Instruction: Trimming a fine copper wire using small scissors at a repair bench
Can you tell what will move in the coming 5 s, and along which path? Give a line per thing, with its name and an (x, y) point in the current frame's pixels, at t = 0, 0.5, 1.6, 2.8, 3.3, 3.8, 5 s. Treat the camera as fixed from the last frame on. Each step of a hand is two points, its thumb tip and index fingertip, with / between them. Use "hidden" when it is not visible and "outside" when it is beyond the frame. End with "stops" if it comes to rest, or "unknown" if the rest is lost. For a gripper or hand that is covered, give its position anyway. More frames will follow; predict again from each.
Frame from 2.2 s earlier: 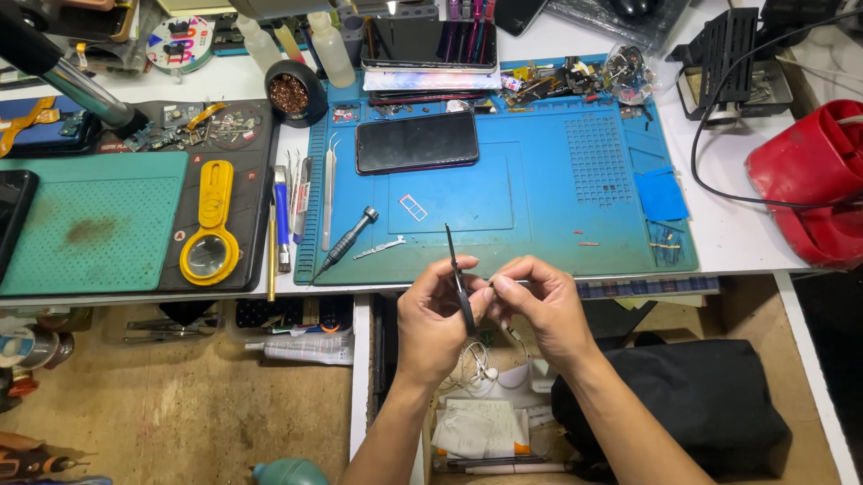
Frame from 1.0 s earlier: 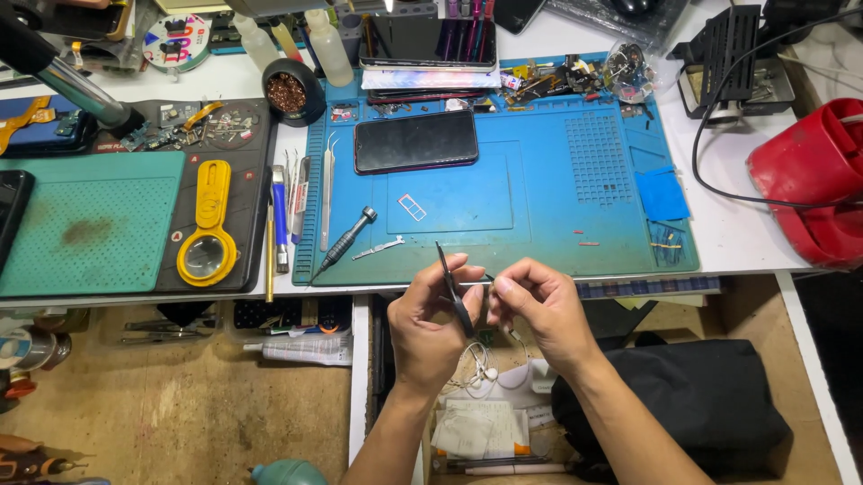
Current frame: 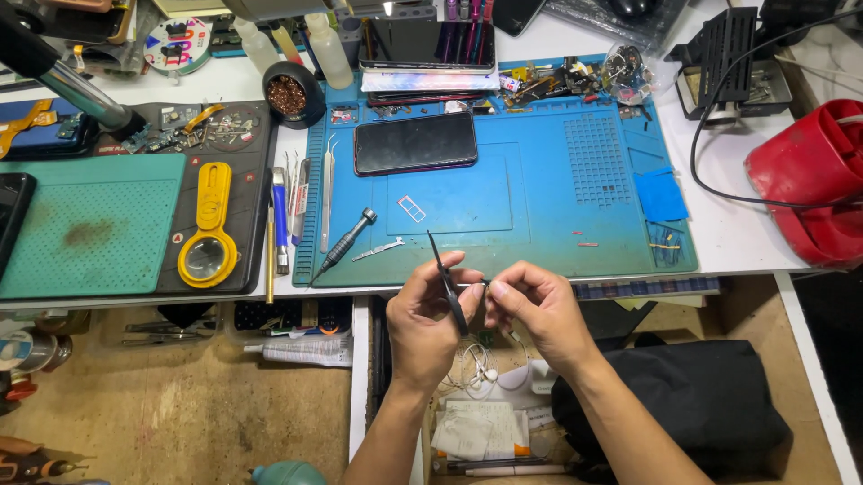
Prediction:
small black scissors: (449, 288) (445, 284) (446, 284) (488, 301) stops
thin black cable with fine copper wire end: (485, 284) (484, 286) (486, 286) (515, 265) (511, 269) stops
left hand: (481, 291)/(462, 255) (482, 289)/(463, 255) (482, 290)/(465, 258) (495, 314)/(511, 286) (490, 323)/(502, 289) (477, 328)/(499, 289) (485, 326)/(504, 304)
right hand: (492, 285)/(489, 294) (490, 286)/(482, 294) (491, 286)/(483, 301) (520, 267)/(514, 287) (517, 267)/(512, 285) (512, 273)/(509, 290) (510, 272)/(510, 292)

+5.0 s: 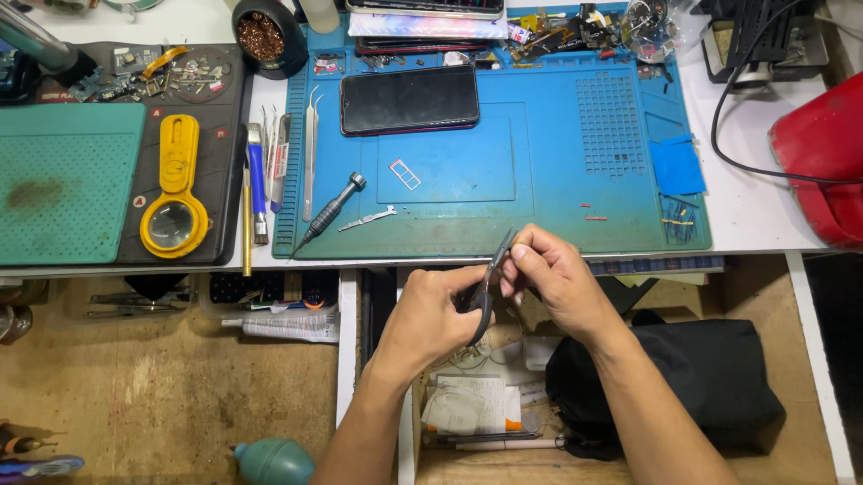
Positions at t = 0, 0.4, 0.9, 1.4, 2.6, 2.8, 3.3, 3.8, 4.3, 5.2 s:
small black scissors: (488, 282) (488, 283) (489, 281) (487, 279) (465, 270) (458, 258) (438, 250) (429, 247) (435, 251) (446, 253)
thin black cable with fine copper wire end: (511, 249) (511, 246) (510, 246) (508, 244) (510, 236) (510, 238) (485, 261) (462, 272) (467, 270) (482, 264)
left hand: (486, 307)/(507, 283) (497, 297)/(507, 290) (501, 299)/(505, 292) (496, 302)/(496, 299) (478, 289)/(481, 272) (477, 279)/(474, 256) (474, 265)/(437, 199) (461, 266)/(428, 202) (466, 265)/(434, 212) (477, 261)/(454, 243)
right hand: (513, 247)/(512, 269) (511, 243)/(512, 266) (508, 244)/(510, 266) (509, 244)/(509, 264) (514, 234)/(509, 252) (516, 236)/(510, 254) (494, 262)/(493, 282) (465, 275)/(456, 289) (470, 269)/(466, 291) (487, 260)/(486, 280)

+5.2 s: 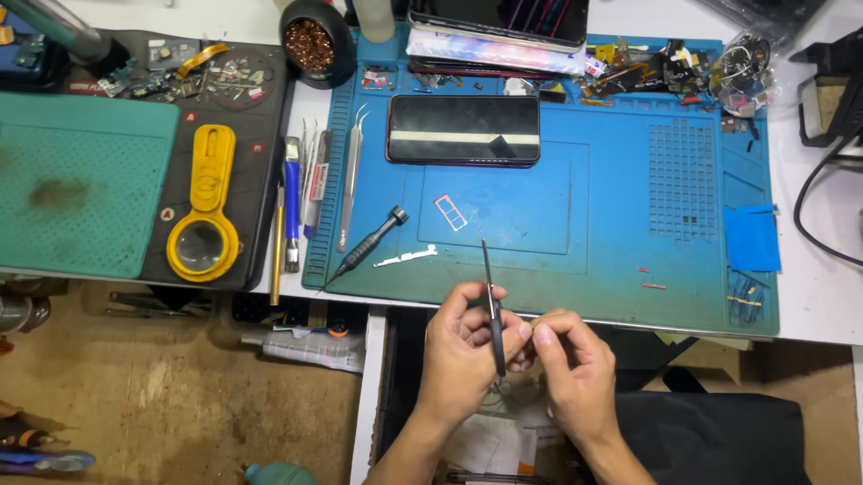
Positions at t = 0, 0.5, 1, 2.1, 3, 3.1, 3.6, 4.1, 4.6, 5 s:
small black scissors: (494, 311) (529, 340) (536, 354) stops
thin black cable with fine copper wire end: (533, 330) (570, 309) (565, 312) (561, 311) (557, 314) (557, 315) (556, 316) (557, 315) (558, 319) (559, 327)
left hand: (528, 327)/(502, 299) (520, 368)/(536, 307) (527, 384)/(551, 322) (527, 380)/(554, 323) (534, 377)/(554, 330) (535, 376)/(553, 331) (536, 375)/(553, 329) (528, 375)/(550, 329) (524, 383)/(550, 338) (525, 385)/(557, 326)
right hand: (540, 329)/(535, 348) (576, 312)/(557, 317) (569, 310)/(556, 323) (570, 312)/(556, 327) (559, 313)/(548, 334) (560, 313)/(550, 336) (557, 314)/(547, 340) (554, 314)/(547, 339) (556, 318)/(547, 341) (558, 327)/(550, 349)

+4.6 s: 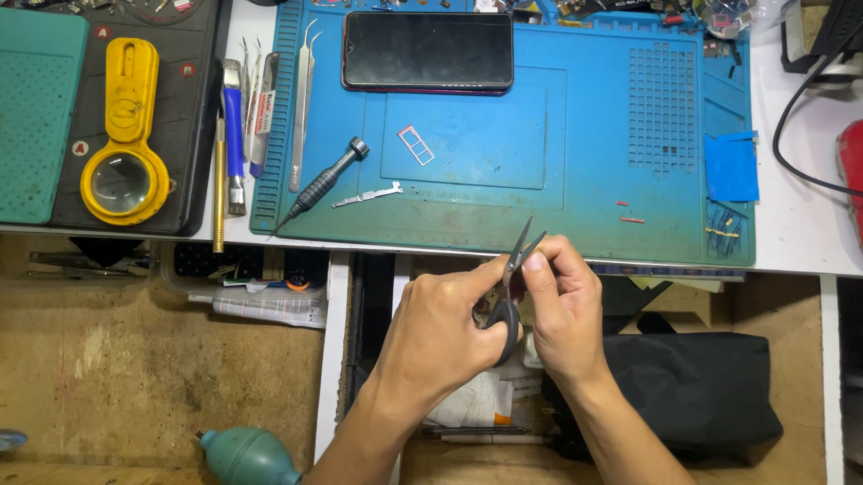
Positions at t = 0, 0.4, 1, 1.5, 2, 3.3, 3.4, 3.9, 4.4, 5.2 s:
small black scissors: (507, 290) (507, 294) (505, 293) (504, 292) (495, 291) (474, 264) (460, 255) (624, 419) (597, 376) (601, 355)
thin black cable with fine copper wire end: (533, 252) (534, 259) (532, 258) (532, 256) (525, 255) (529, 243) (551, 235) (624, 212) (622, 219) (625, 219)
left hand: (497, 319)/(525, 268) (498, 321)/(532, 257) (499, 317)/(527, 270) (492, 323)/(516, 283) (486, 316)/(511, 284) (480, 289)/(481, 240) (476, 275)/(463, 244) (583, 443)/(619, 400) (566, 393)/(587, 361) (556, 351)/(560, 355)
right hand: (531, 250)/(522, 277) (533, 258)/(525, 284) (531, 257)/(525, 288) (529, 255)/(526, 287) (521, 255)/(513, 284) (533, 242)/(519, 260) (553, 236)/(535, 249) (640, 221)/(629, 216) (627, 218)/(615, 226) (633, 219)/(620, 212)

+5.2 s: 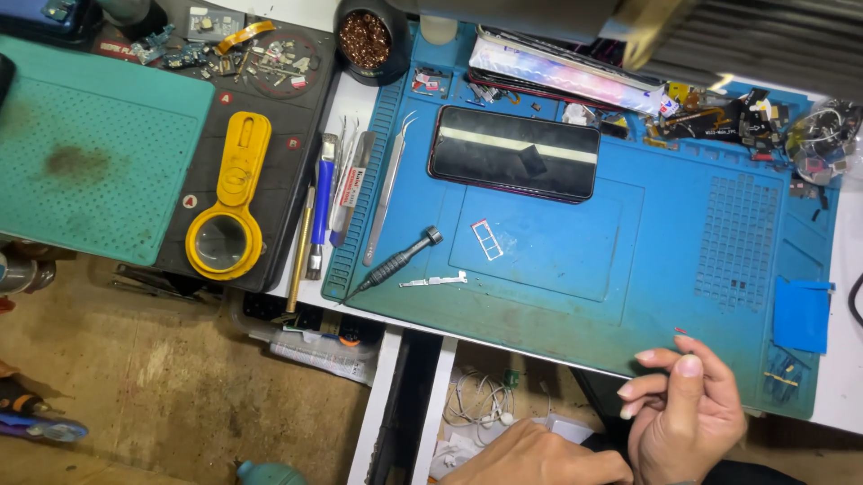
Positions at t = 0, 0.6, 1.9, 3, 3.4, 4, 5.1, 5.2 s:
small black scissors: outside outside (523, 368) (523, 356) (528, 362) (533, 364) (581, 438) (582, 438)
thin black cable with fine copper wire end: (682, 354) (676, 358) (558, 403) (558, 385) (560, 392) (561, 395) (614, 381) (617, 379)
left hand: outside outside (560, 403)/(535, 324) (554, 384)/(533, 324) (555, 389)/(536, 337) (557, 391)/(538, 344) (604, 470)/(599, 428) (592, 468)/(596, 436)
right hand: (691, 357)/(677, 343) (681, 359)/(669, 352) (554, 399)/(542, 418) (562, 390)/(561, 382) (563, 400)/(561, 401) (565, 402)/(567, 404) (617, 381)/(598, 383) (624, 383)/(602, 387)

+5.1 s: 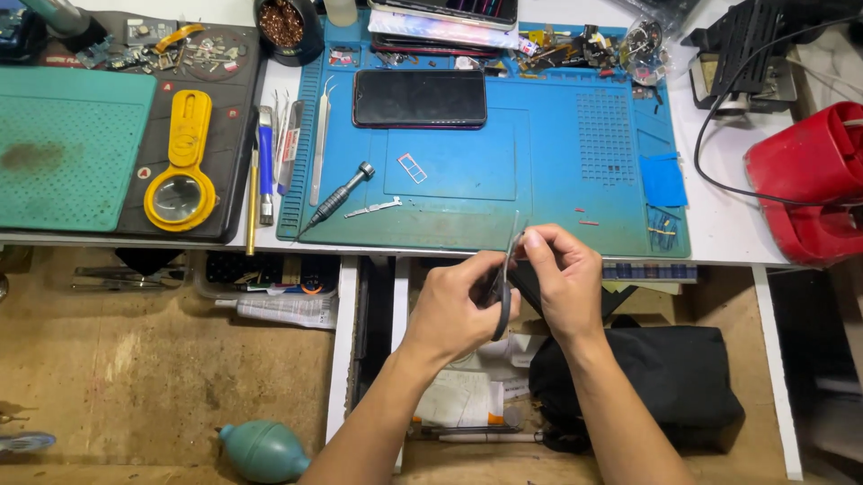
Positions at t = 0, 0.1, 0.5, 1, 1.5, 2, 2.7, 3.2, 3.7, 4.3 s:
small black scissors: (504, 279) (506, 279) (494, 265) (457, 247) (448, 241) (463, 246) (457, 238) (454, 239) (496, 270) (499, 274)
thin black cable with fine copper wire end: (523, 234) (525, 234) (522, 234) (493, 256) (496, 250) (500, 249) (492, 255) (486, 256) (527, 235) (521, 243)
left hand: (525, 295)/(517, 268) (517, 299)/(516, 275) (507, 282)/(508, 254) (486, 256)/(473, 228) (483, 252)/(465, 226) (495, 261)/(480, 234) (485, 255)/(469, 224) (482, 251)/(468, 227) (502, 290)/(508, 267) (496, 298)/(507, 283)
right hand: (524, 232)/(513, 242) (530, 234)/(517, 245) (527, 232)/(516, 246) (500, 257)/(494, 272) (499, 256)/(496, 251) (502, 254)/(501, 253) (496, 261)/(490, 262) (492, 258)/(484, 254) (531, 230)/(520, 240) (520, 239)/(512, 244)

